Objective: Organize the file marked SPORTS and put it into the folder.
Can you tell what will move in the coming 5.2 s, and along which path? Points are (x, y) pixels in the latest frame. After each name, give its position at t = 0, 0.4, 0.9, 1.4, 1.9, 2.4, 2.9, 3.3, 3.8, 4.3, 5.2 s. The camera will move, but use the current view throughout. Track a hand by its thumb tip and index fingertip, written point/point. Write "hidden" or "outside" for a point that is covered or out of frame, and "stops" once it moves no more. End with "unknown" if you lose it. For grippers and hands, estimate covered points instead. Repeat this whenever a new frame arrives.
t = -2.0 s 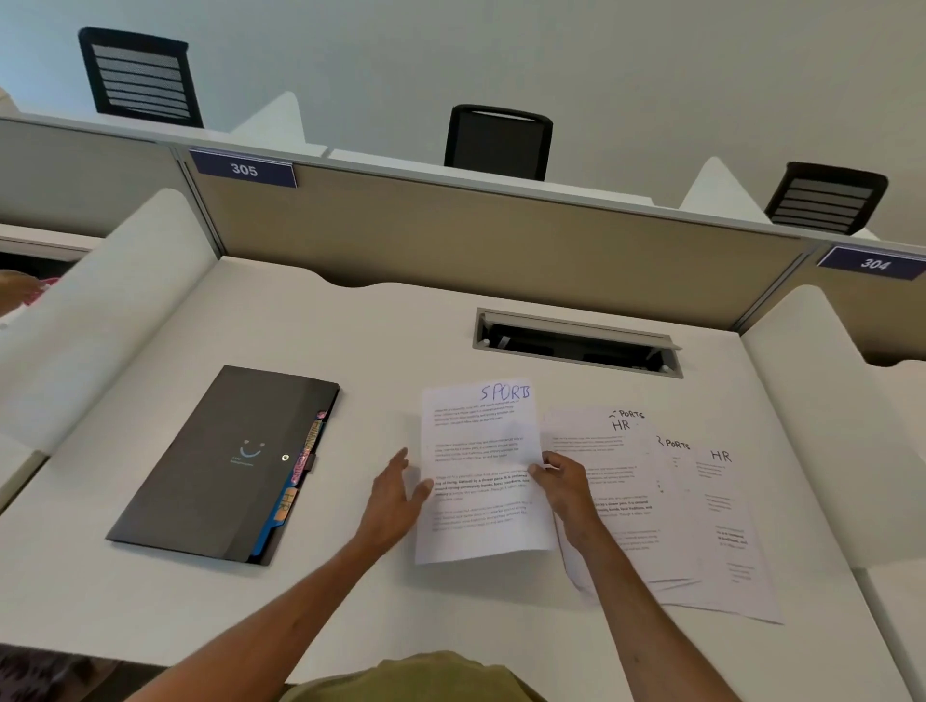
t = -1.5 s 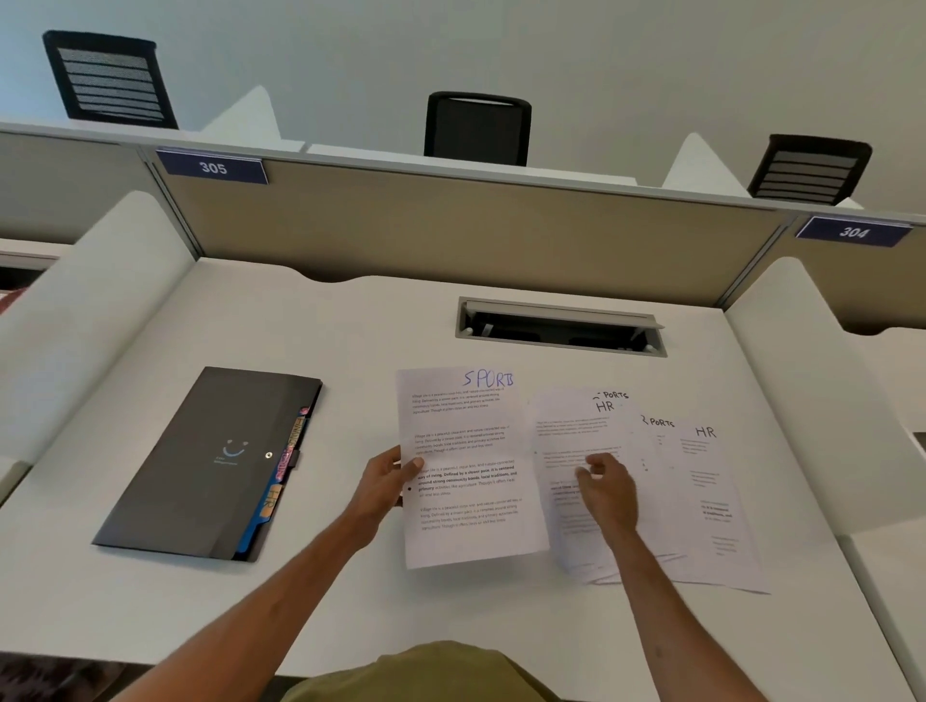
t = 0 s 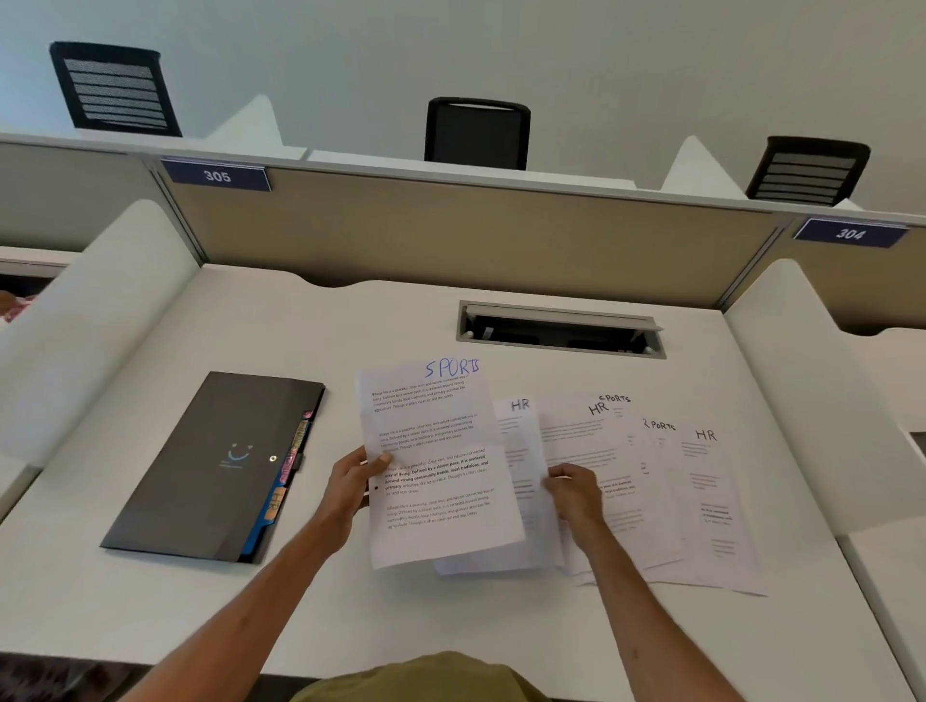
stack of SPORTS papers: (438, 462) (440, 474) (455, 471) (453, 475) (441, 446) (448, 477) (463, 478) (468, 477) (467, 475) (462, 470) (490, 460)
sheet marked HR in black: (499, 488) (470, 522) (461, 559) (461, 559) (461, 559) hidden hidden hidden hidden hidden hidden
sheet marked HR in black: (608, 485) (608, 485) (586, 488) (596, 478) (545, 465) (534, 482) (534, 482) (534, 482) (534, 482) hidden hidden
sheet marked SPORTS in black: hidden hidden hidden hidden (621, 485) (621, 485) (611, 471) (622, 474) (643, 424) (538, 400) (498, 453)
left hand: (388, 460)/(394, 451) (391, 469)/(396, 461) (409, 466)/(414, 460) (405, 469)/(409, 464) (395, 455)/(399, 448) (399, 476)/(403, 471) (416, 476)/(419, 470) (420, 471)/(424, 465) (420, 464)/(425, 453) (433, 457)/(433, 443) (447, 451)/(452, 434)
right hand: (541, 488)/(539, 483) (514, 481)/(517, 485) (616, 501)/(650, 489) (639, 488)/(646, 483) (588, 480)/(590, 472) (579, 466)/(588, 478) (636, 496)/(678, 492) (681, 499)/(691, 499) (688, 446)/(678, 433) (593, 405)/(586, 396) (538, 454)/(537, 450)

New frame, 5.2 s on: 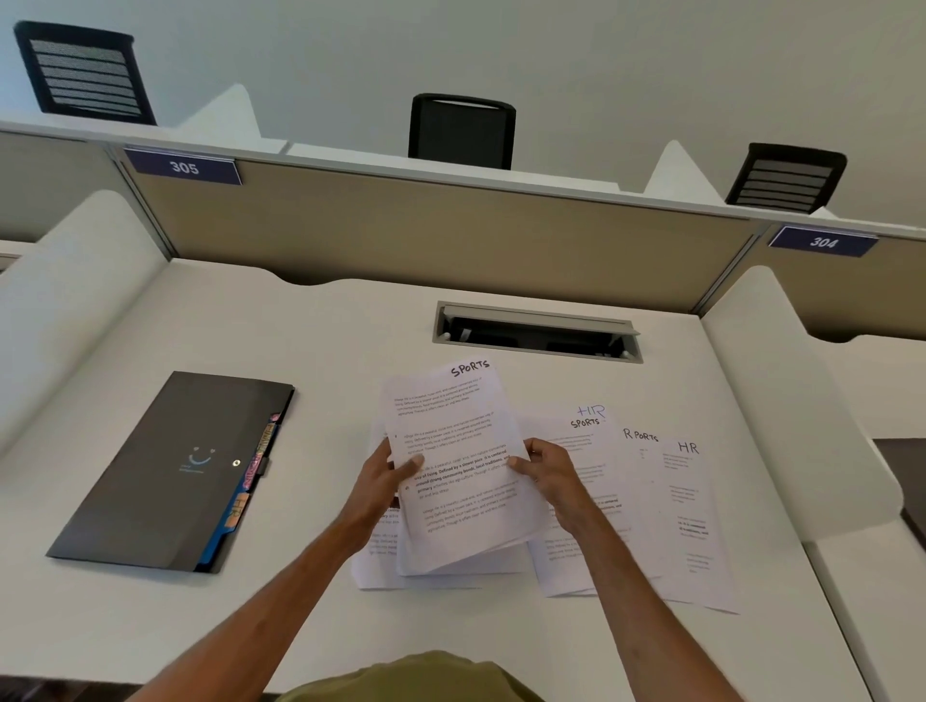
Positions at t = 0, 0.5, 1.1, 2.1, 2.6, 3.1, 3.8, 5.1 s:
stack of SPORTS papers: (459, 466) (453, 468) (446, 470) (453, 475) (480, 485) (472, 483) (459, 479) (439, 484)
sheet marked SPORTS in black: (579, 502) (574, 503) (584, 495) (496, 475) (495, 485) hidden hidden hidden
sheet marked HR in blue: (589, 411) (589, 411) (589, 411) (589, 411) (589, 411) (578, 489) (604, 483) (507, 446)
left hand: (414, 458)/(421, 439) (410, 468)/(409, 442) (404, 470)/(403, 448) (426, 472)/(427, 457) (422, 454)/(437, 456) (431, 477)/(432, 459) (417, 475)/(415, 461) (394, 480)/(393, 467)
right hand: (509, 461)/(508, 456) (601, 502)/(634, 492) (629, 491)/(632, 489) (545, 461)/(549, 465) (532, 464)/(532, 473) (602, 492)/(626, 486) (656, 508)/(662, 504) (541, 483)/(547, 491)

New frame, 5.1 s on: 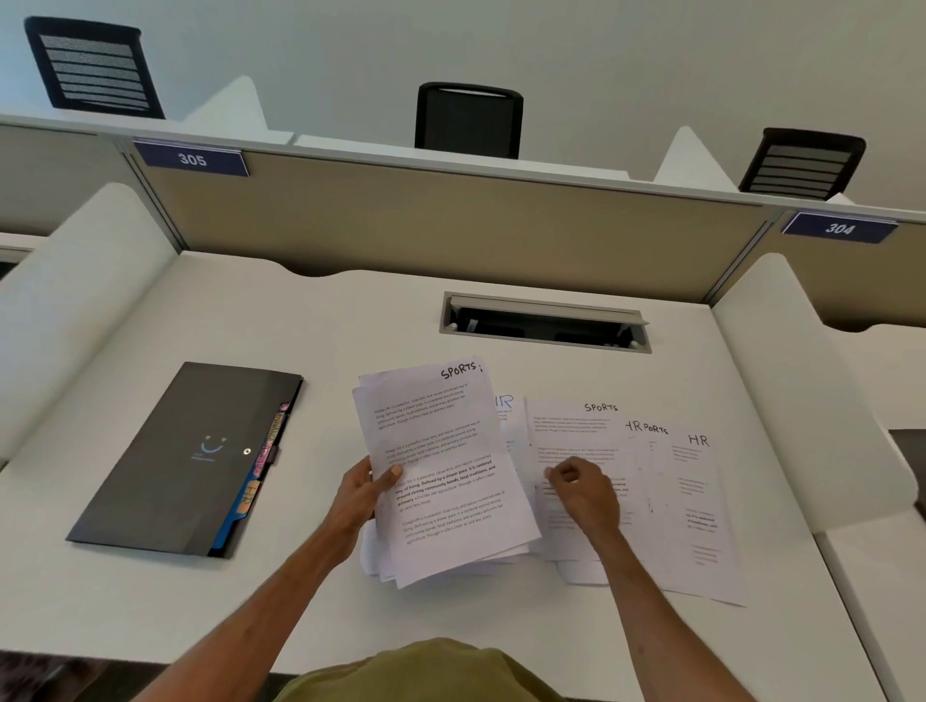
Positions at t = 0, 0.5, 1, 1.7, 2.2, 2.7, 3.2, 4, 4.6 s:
stack of SPORTS papers: (446, 472) (456, 479) (453, 479) (454, 466) (479, 455) (478, 459) (473, 464) (468, 471) (467, 450)
sheet marked SPORTS in black: (584, 479) (586, 485) (605, 468) (543, 420) (487, 449) hidden hidden hidden hidden
sheet marked HR in black: (637, 449) (637, 449) (637, 449) (637, 449) (637, 449) (637, 449) (602, 501) (608, 497) (603, 436)
left hand: (402, 468)/(400, 456) (411, 472)/(412, 460) (410, 474)/(410, 461) (421, 456)/(424, 447) (423, 439)/(434, 432) (437, 462)/(434, 433) (432, 468)/(429, 441) (428, 477)/(423, 451) (424, 458)/(425, 432)
right hand: (547, 472)/(554, 480) (618, 502)/(654, 496) (664, 496)/(662, 490) (587, 452)/(586, 447) (528, 452)/(527, 437) (577, 459)/(589, 460) (610, 513)/(661, 505) (623, 515)/(657, 507) (642, 453)/(654, 449)

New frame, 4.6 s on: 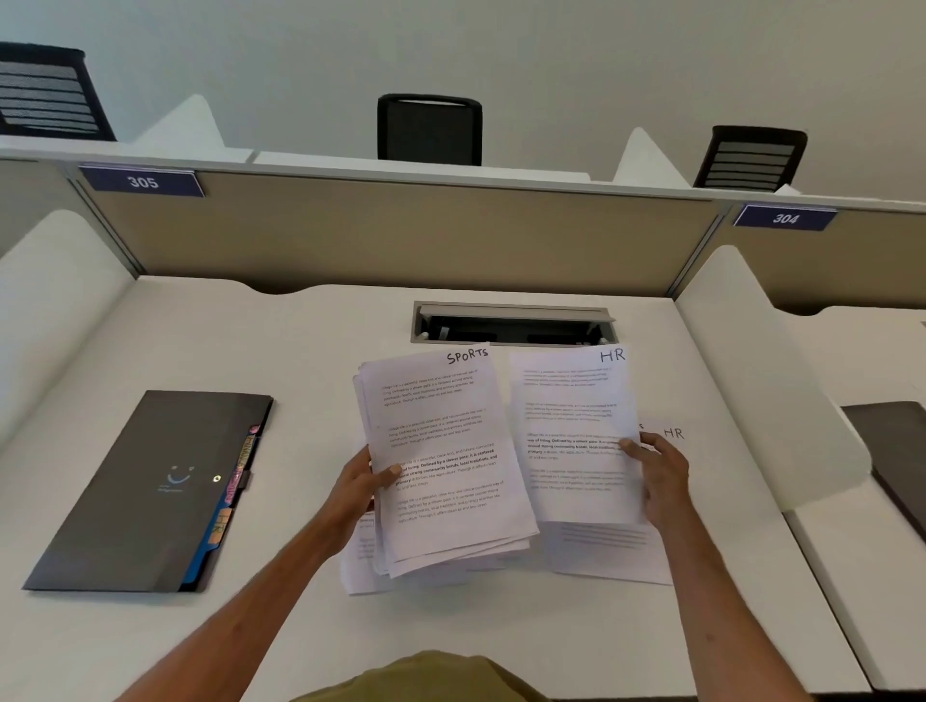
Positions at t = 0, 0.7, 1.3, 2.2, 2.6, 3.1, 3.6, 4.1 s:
stack of SPORTS papers: (443, 459) (433, 477) (456, 483) (449, 479) (446, 481) (449, 484) (391, 494) (406, 409)
sheet marked HR in black: (576, 434) (507, 481) hidden hidden hidden hidden (463, 502) (463, 502)
sheet marked SPORTS in black: (605, 543) (605, 543) (615, 499) (650, 440) (592, 429) (448, 486) hidden hidden
left hand: (399, 471)/(399, 444) (385, 489)/(387, 463) (411, 491)/(413, 464) (402, 488)/(405, 462) (401, 490)/(403, 463) (394, 495)/(398, 468) (335, 484)/(345, 471) (360, 430)/(366, 404)
right hand: (614, 448)/(626, 443) (521, 483)/(526, 480) (613, 509)/(658, 507) (684, 447)/(689, 443) (617, 442)/(625, 437) (504, 458)/(503, 458) (430, 473)/(435, 461) (448, 413)/(446, 410)

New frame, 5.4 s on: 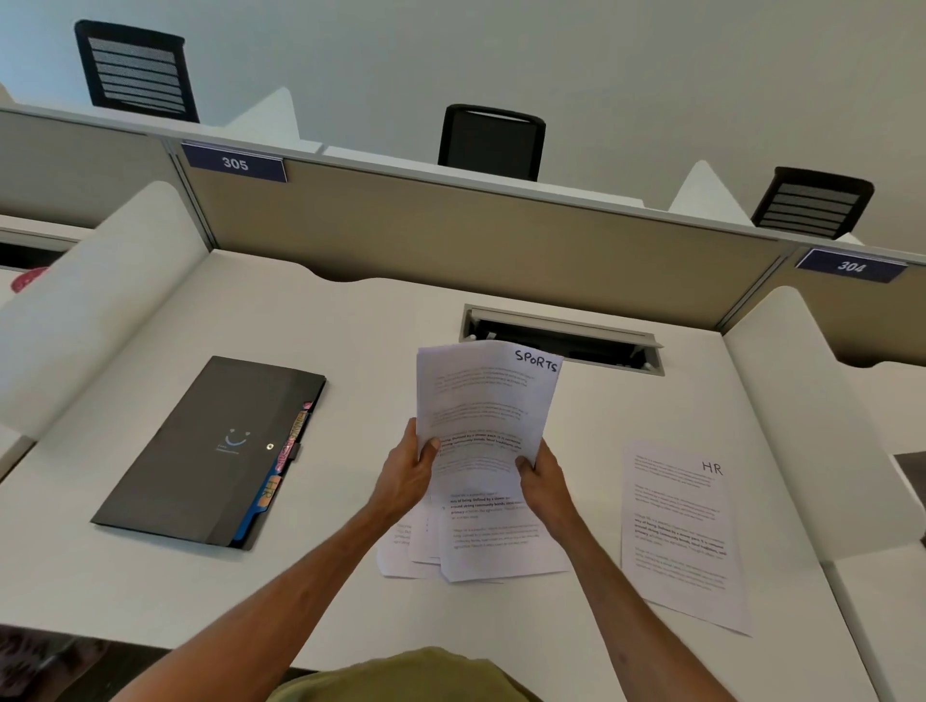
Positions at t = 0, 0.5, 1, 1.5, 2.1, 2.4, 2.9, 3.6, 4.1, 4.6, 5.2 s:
stack of SPORTS papers: (482, 421) (446, 441) (384, 453) (380, 458) (372, 470) (372, 468) (372, 463) (306, 454) (295, 440) (271, 436) hidden
left hand: (435, 438)/(439, 418) (396, 448)/(408, 429) (329, 450)/(336, 445) (262, 473)/(256, 448) (256, 480)/(263, 441) (256, 484)/(248, 448) (235, 451)/(246, 419) (216, 437)/(233, 411) (226, 440)/(244, 414) (242, 442)/(254, 410) (276, 451)/(281, 436)
right hand: (519, 461)/(516, 435) (498, 434)/(485, 440) (438, 451)/(432, 451) (425, 477)/(422, 478) (416, 488)/(413, 488) (419, 483)/(415, 481) (418, 474)/(414, 473) (363, 454)/(360, 458) (341, 444)/(335, 450) (288, 443)/(291, 452) (287, 433)/(292, 447)

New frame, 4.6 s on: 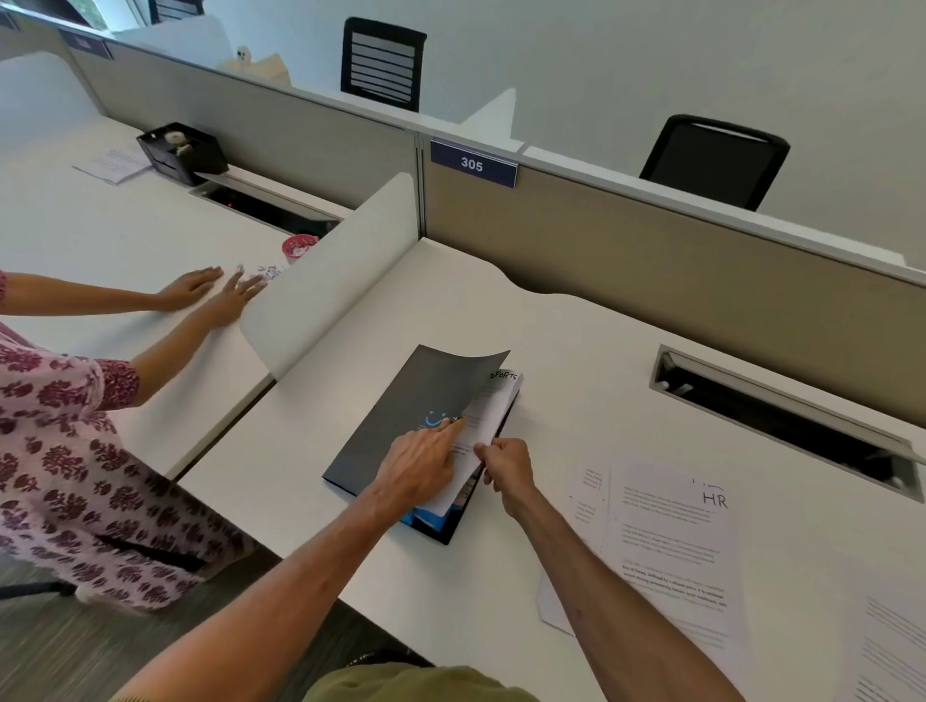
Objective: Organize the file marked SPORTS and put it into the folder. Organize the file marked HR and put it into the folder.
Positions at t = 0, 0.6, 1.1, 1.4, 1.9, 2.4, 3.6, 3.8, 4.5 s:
sheet marked HR in black: (891, 651) (891, 651) (891, 651) (891, 651) outside outside outside outside (857, 661)
left hand: (447, 443)/(460, 414) (470, 459)/(475, 444) (479, 487)/(487, 465) (553, 528)/(566, 500) (714, 641)/(734, 603) (767, 696)/(795, 654) (738, 615)/(744, 575) (719, 558)/(705, 528) (586, 517)/(587, 509)
right hand: (478, 453)/(483, 464) (478, 441)/(478, 455) (582, 513)/(573, 521) (679, 568)/(668, 571) (830, 696)/(864, 670) (860, 679)/(882, 657) outside (850, 667)/(881, 676) (734, 582)/(747, 585)

